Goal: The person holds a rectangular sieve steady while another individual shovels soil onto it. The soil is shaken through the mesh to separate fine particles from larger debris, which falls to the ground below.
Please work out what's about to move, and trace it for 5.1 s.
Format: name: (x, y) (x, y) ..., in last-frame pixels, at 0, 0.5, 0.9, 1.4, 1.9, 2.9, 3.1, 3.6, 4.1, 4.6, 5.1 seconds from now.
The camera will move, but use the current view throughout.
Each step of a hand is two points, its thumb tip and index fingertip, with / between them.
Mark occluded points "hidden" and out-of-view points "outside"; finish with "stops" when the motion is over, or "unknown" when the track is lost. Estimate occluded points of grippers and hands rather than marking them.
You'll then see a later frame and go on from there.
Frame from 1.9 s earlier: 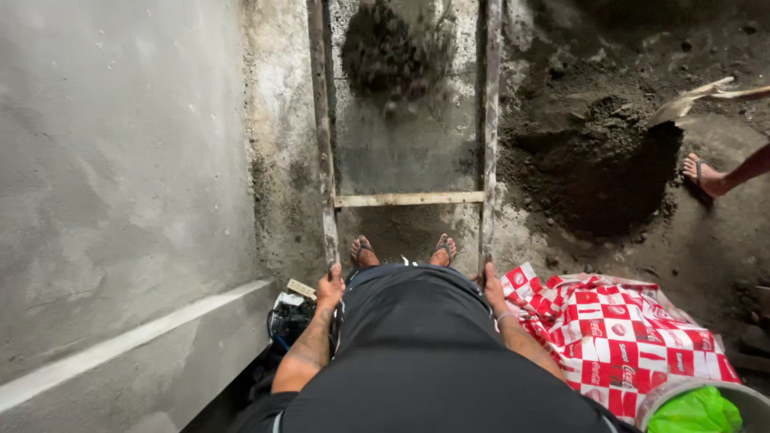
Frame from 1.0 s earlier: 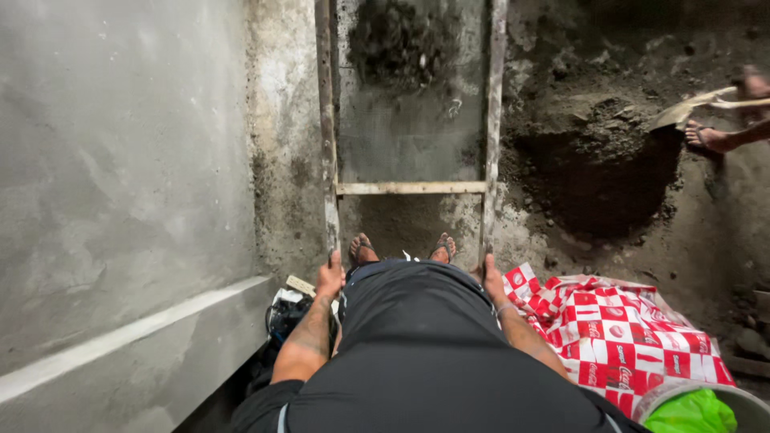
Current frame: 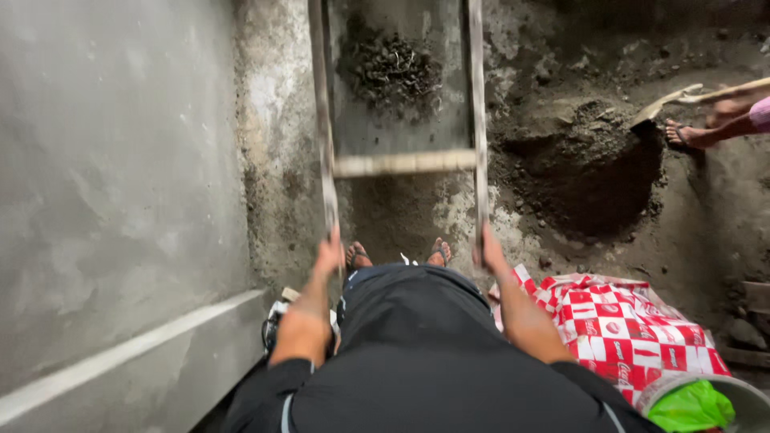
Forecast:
wooden-framed rectangular mesh sieve: (399, 75) (403, 63) (399, 74) (394, 62) (394, 61) (343, 56) (304, 42) (443, 65) (469, 78) (368, 66) (356, 55)
left hand: (337, 222)/(346, 253) (334, 208)/(344, 233) (333, 220)/(339, 229) (324, 202)/(335, 236) (324, 188)/(331, 222) (265, 197)/(273, 221) (221, 186)/(228, 209) (364, 216)/(378, 217) (407, 236)/(391, 239) (324, 218)/(315, 226) (300, 213)/(293, 222)
right hand: (483, 221)/(474, 241) (493, 202)/(481, 217) (483, 219)/(470, 245) (482, 195)/(468, 226) (478, 188)/(467, 215) (404, 217)/(411, 228) (376, 207)/(384, 214) (513, 232)/(515, 228) (515, 249)/(520, 255) (446, 211)/(454, 229) (423, 219)/(426, 233)

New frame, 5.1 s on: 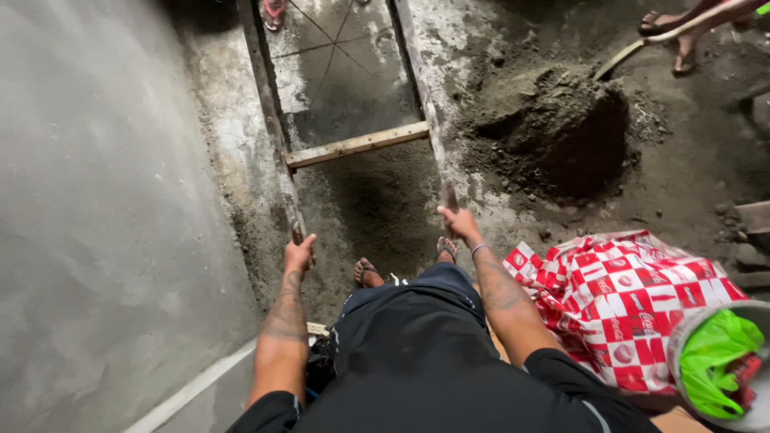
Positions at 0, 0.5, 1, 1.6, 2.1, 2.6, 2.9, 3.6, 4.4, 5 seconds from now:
wooden-framed rectangular mesh sieve: (339, 66) (358, 54) (379, 49) (371, 52) (370, 49) (373, 49) (371, 51) stops
left hand: (319, 230)/(314, 240) (339, 220)/(333, 231) (365, 220)/(358, 229) (353, 221)/(349, 231) (350, 218)/(346, 229) (350, 218)/(350, 232) (351, 216)/(350, 231) (348, 215)/(349, 232) (344, 211)/(351, 228) (341, 207)/(350, 225)
right hand: (437, 208)/(442, 221) (467, 182)/(457, 206) (495, 177)/(482, 202) (483, 178)/(475, 204) (480, 178)/(472, 201) (485, 177)/(474, 200) stops

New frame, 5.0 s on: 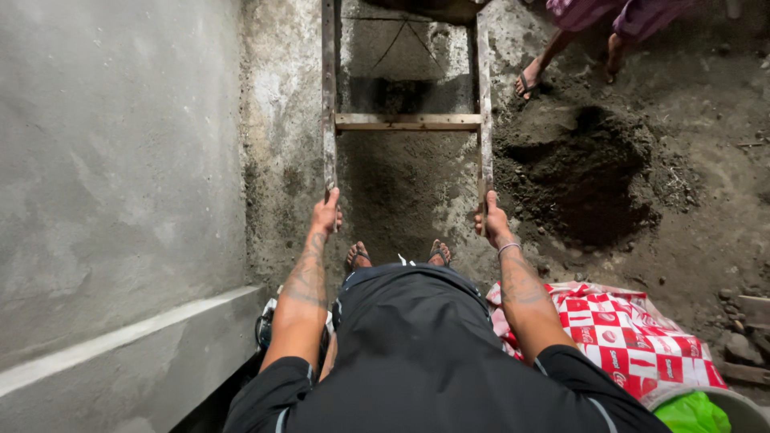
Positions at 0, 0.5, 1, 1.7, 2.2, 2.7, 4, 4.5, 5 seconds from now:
wooden-framed rectangular mesh sieve: (405, 46) (407, 79) (406, 15) (412, 3) (410, 71) (410, 28) (406, 24) (407, 69) (408, 4)
left hand: (339, 185)/(343, 205) (335, 228)/(342, 252) (323, 140)/(332, 170) (333, 124)/(340, 162) (338, 227)/(344, 259) (333, 182)/(342, 213) (335, 171)/(339, 205) (338, 232)/(345, 266) (325, 116)/(333, 159)
right hand: (490, 189)/(474, 209) (482, 232)/(469, 254) (497, 143)/(483, 170) (509, 128)/(494, 154) (489, 232)/(473, 258) (499, 180)/(481, 214) (491, 170)/(477, 202) (486, 232)/(471, 259) (501, 121)/(487, 149)

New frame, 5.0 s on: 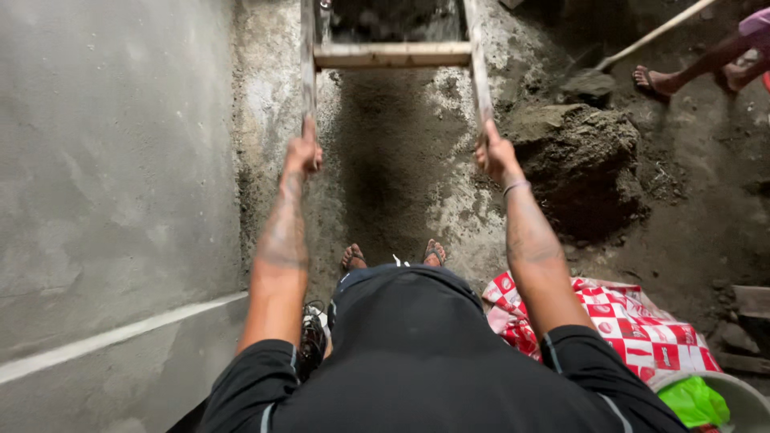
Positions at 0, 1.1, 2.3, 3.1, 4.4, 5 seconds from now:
wooden-framed rectangular mesh sieve: (391, 18) (394, 58) (388, 53) (393, 78) outside (392, 19)
left hand: (316, 124)/(324, 166) (330, 212)/(337, 245) (330, 209)/(334, 238) (327, 231)/(340, 262) (316, 120)/(322, 158) (322, 167)/(328, 200)
right hand: (485, 125)/(473, 153) (480, 206)/(467, 239) (471, 203)/(463, 230) (471, 231)/(461, 256) (484, 114)/(474, 148) (471, 164)/(466, 193)

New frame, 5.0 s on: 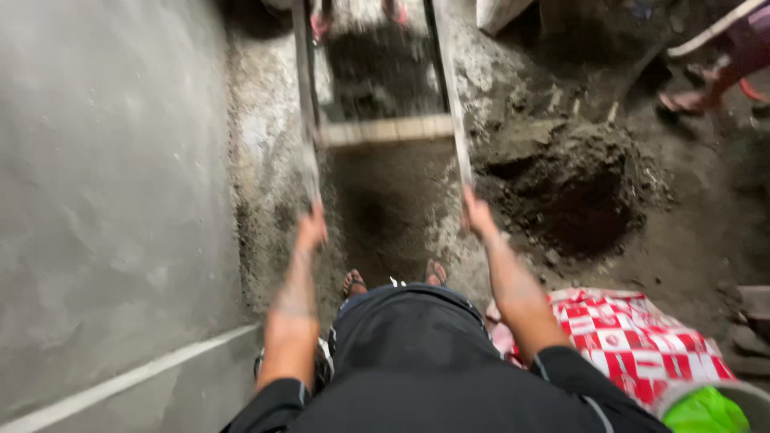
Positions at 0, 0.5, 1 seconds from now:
wooden-framed rectangular mesh sieve: (377, 58) (377, 99) (372, 23)
left hand: (318, 200)/(325, 231) (325, 262)/(333, 289) (311, 153)/(319, 186)
right hand: (463, 188)/(461, 216) (467, 248)/(458, 273) (470, 139)/(463, 174)

